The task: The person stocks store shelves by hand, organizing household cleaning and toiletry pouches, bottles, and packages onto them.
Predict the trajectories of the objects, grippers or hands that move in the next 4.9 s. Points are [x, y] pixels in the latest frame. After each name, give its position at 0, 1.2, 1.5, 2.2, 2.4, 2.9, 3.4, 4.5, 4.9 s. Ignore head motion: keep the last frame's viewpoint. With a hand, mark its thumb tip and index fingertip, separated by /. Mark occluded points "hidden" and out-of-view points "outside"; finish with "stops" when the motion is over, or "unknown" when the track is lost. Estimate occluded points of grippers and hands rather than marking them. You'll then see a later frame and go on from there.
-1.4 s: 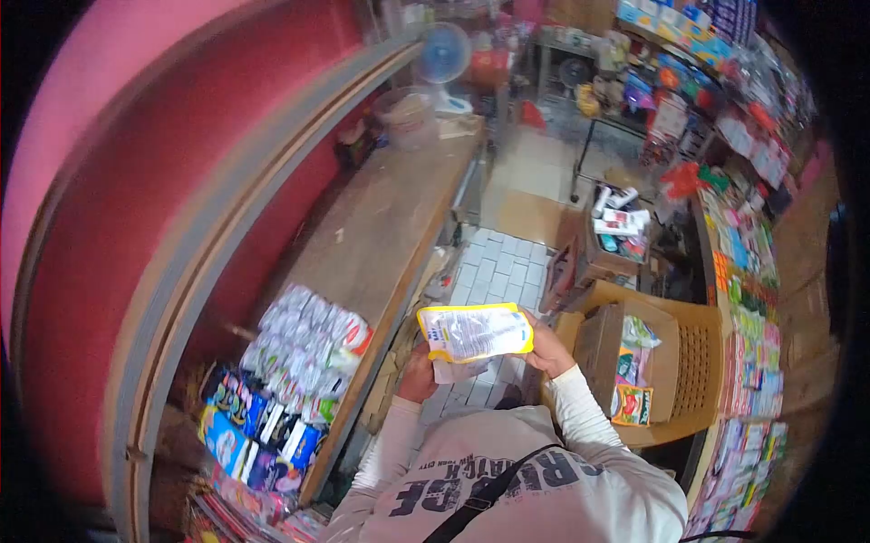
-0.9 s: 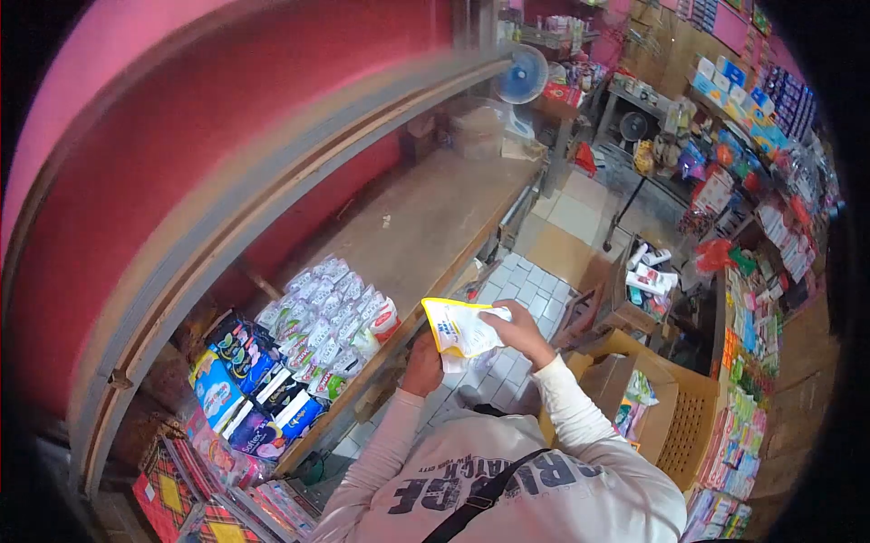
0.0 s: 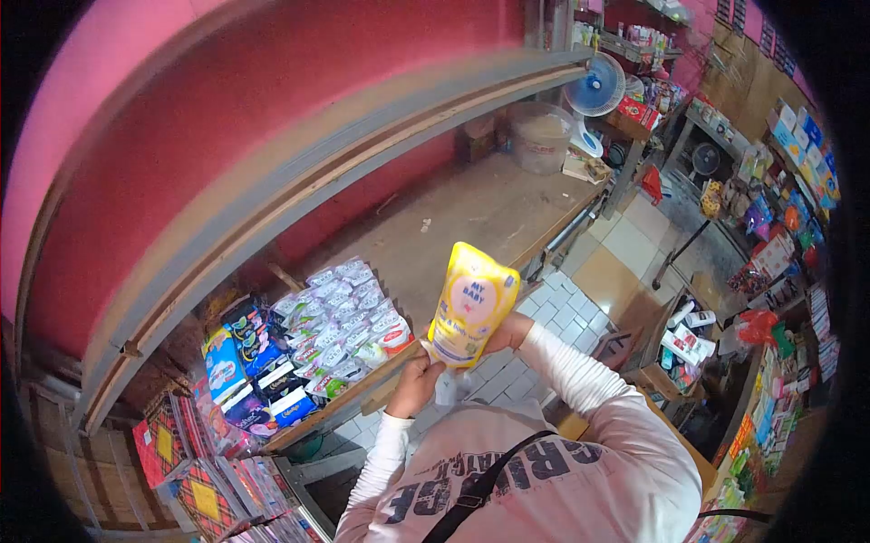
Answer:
yellow My Baby pouch: [472, 304] [461, 294] [426, 297] [417, 310] [414, 306] [416, 298] stops
purple Yumeda pouch: [446, 381] [415, 375] [385, 406] [375, 397] [372, 385] [368, 317] [431, 238] [397, 274] [396, 279]
left hand: [442, 368]/[445, 363] [416, 384]/[419, 382] [381, 407]/[386, 408] [364, 400]/[371, 399] [359, 386]/[364, 384] [356, 298]/[364, 304] [411, 250]/[411, 241] [403, 300]/[400, 292] [393, 298]/[391, 293]
right hand: [458, 305]/[435, 329] [464, 284]/[460, 282] [431, 285]/[425, 288] [415, 296]/[408, 296] [410, 297]/[402, 293] [404, 351]/[373, 299] [441, 216]/[443, 219] [404, 275]/[408, 276] [408, 276]/[404, 277]

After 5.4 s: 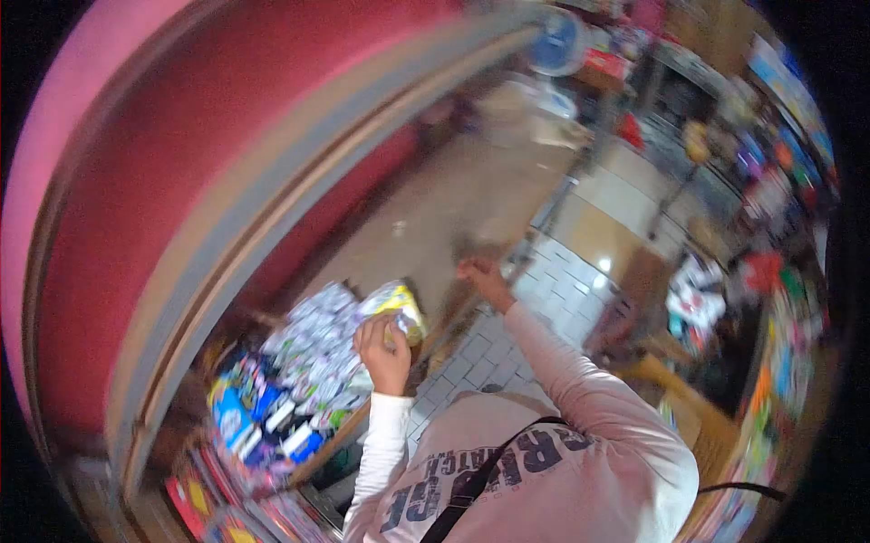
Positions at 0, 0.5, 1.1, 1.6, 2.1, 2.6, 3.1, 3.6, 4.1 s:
purple Yumeda pouch: hidden hidden [636, 452] [636, 452] [636, 452] [636, 452] [636, 452] [696, 459] [671, 428]
left hand: [396, 326]/[392, 320] [468, 393]/[466, 387] [456, 393]/[453, 385] [520, 378]/[516, 367] [579, 381]/[577, 376] [616, 390]/[615, 385] [618, 391]/[618, 385] [680, 438]/[688, 426] [678, 432]/[671, 431]
right hand: [462, 265]/[457, 267] [544, 430]/[542, 429] [591, 475]/[589, 474] [648, 471]/[652, 470] [646, 467]/[650, 465] [651, 443]/[644, 453] [643, 460]/[639, 464] [707, 466]/[696, 473] [664, 455]/[655, 461]

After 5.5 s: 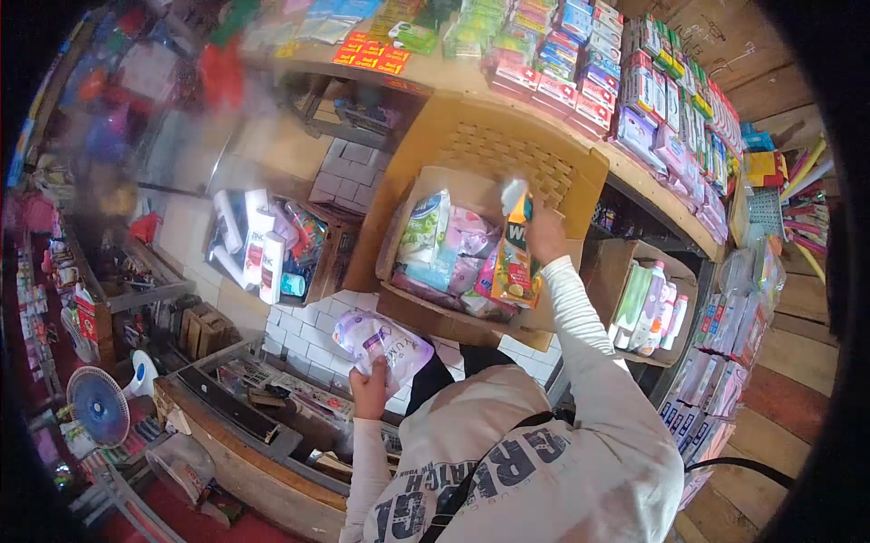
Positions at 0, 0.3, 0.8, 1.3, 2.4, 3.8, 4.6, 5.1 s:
purple Yumeda pouch: [382, 346] [385, 346] [388, 347] [384, 344] [392, 348] [397, 358] [397, 345] [323, 342]
pink Yumeda pouch: [465, 277] [465, 277] [465, 277] [465, 277] hidden [456, 274] [456, 248] [380, 352]
orange and green Wipol pouch: [515, 254] [508, 261] [497, 259] stops
orange and green Wipol pouch: [523, 225] [522, 248] [523, 256] stops
green and white Super Pell pouch: [426, 228] [426, 228] [425, 224] [499, 238] [541, 256] stops
pale blue Dettol pouch: [434, 271] [434, 271] [434, 271] [434, 271] [425, 249] [426, 235] stops
left hand: [380, 356]/[380, 358] [383, 357]/[380, 362] [387, 359]/[380, 366] [385, 356]/[383, 362] [390, 358]/[392, 370] [397, 368]/[400, 375] [393, 358]/[397, 358] [337, 382]/[336, 362]
right hand: [530, 221]/[535, 202] [528, 243]/[550, 225] [418, 238]/[430, 239] [518, 253]/[513, 248] [424, 264]/[432, 260] [462, 279]/[451, 267] [490, 236]/[496, 242] [438, 355]/[418, 345]

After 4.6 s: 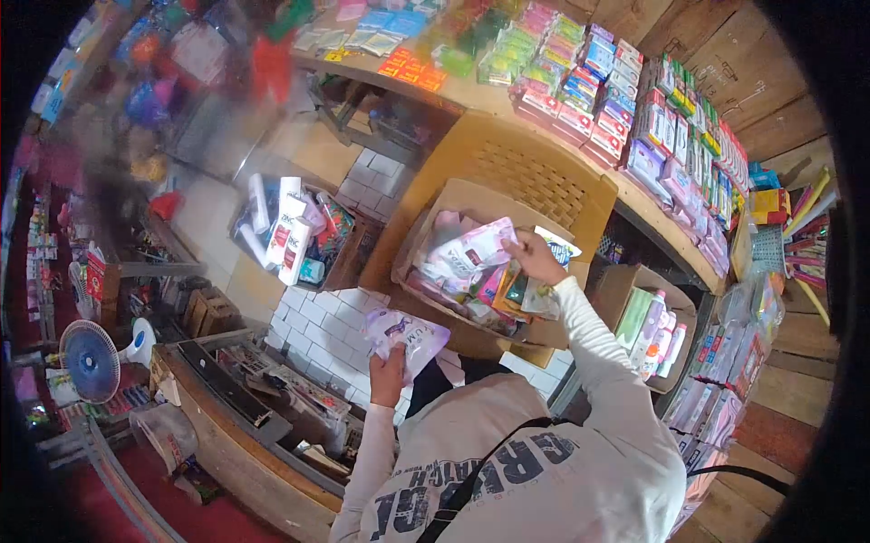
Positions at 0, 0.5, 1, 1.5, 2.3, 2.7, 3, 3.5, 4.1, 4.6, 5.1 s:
purple Yumeda pouch: [405, 338] [334, 331] [281, 469] outside outside outside outside outside outside outside outside
pink Yumeda pouch: [472, 251] [391, 335] [330, 462] outside outside outside outside outside outside outside outside
left hand: [401, 344]/[404, 347] [346, 357]/[348, 338] [295, 477]/[293, 463] outside outside outside outside outside outside outside outside
right hand: [504, 243]/[508, 250] [446, 338]/[428, 330] [383, 473]/[372, 465] outside/[301, 539] outside outside outside outside outside outside outside

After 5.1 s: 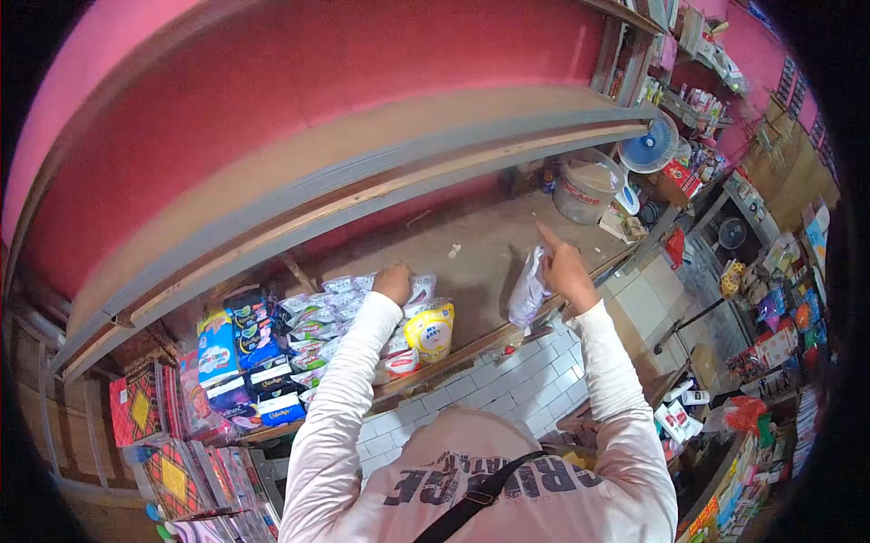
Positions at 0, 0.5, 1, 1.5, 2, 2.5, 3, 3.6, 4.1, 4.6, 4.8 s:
purple Yumeda pouch: [530, 286] [496, 271] [419, 263] [396, 275] [404, 272] stops
left hand: [408, 281]/[407, 280] [413, 293]/[410, 291] [389, 282]/[386, 275] [379, 277]/[381, 274] [376, 276]/[376, 274] [378, 275]/[378, 270] [393, 275]/[388, 259] [463, 434]/[468, 424] [507, 432]/[511, 423] [563, 469]/[566, 464] [581, 477]/[582, 473]
right hand: [543, 253]/[540, 244] [507, 254]/[512, 259] [421, 252]/[433, 253] [398, 271]/[406, 268] [420, 264]/[419, 260] [433, 265]/[422, 252] [487, 317]/[487, 313] [525, 504]/[528, 501] outside/[575, 542] [572, 532]/[567, 533] [573, 512]/[566, 510]

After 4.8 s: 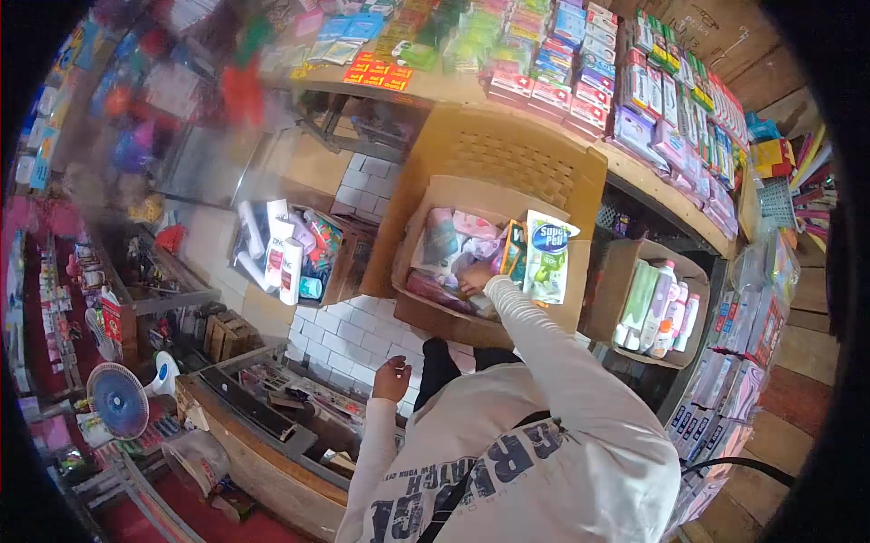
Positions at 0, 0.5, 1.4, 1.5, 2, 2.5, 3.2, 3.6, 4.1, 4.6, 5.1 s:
pale blue Dettol pouch: [439, 243] [438, 242] [410, 279] [390, 292] [348, 359] [357, 380] outside outside outside outside outside
purple Yumeda pouch: [473, 255] [473, 255] [473, 255] [473, 255] [449, 252] [454, 251] [343, 463] [328, 534] [300, 538] outside outside
left hand: [409, 367]/[403, 360] [396, 340]/[391, 329] [384, 304]/[388, 302] [364, 317]/[371, 323] [335, 378]/[344, 398] [342, 393]/[356, 411] [324, 542]/[333, 537] outside outside outside outside
right hand: [455, 276]/[457, 280] [452, 252]/[449, 253] [467, 253]/[462, 263] [454, 261]/[455, 268] [446, 255]/[447, 245] [473, 272]/[463, 263] [344, 478]/[324, 456] [325, 535]/[313, 525] [295, 536]/[292, 529] outside outside

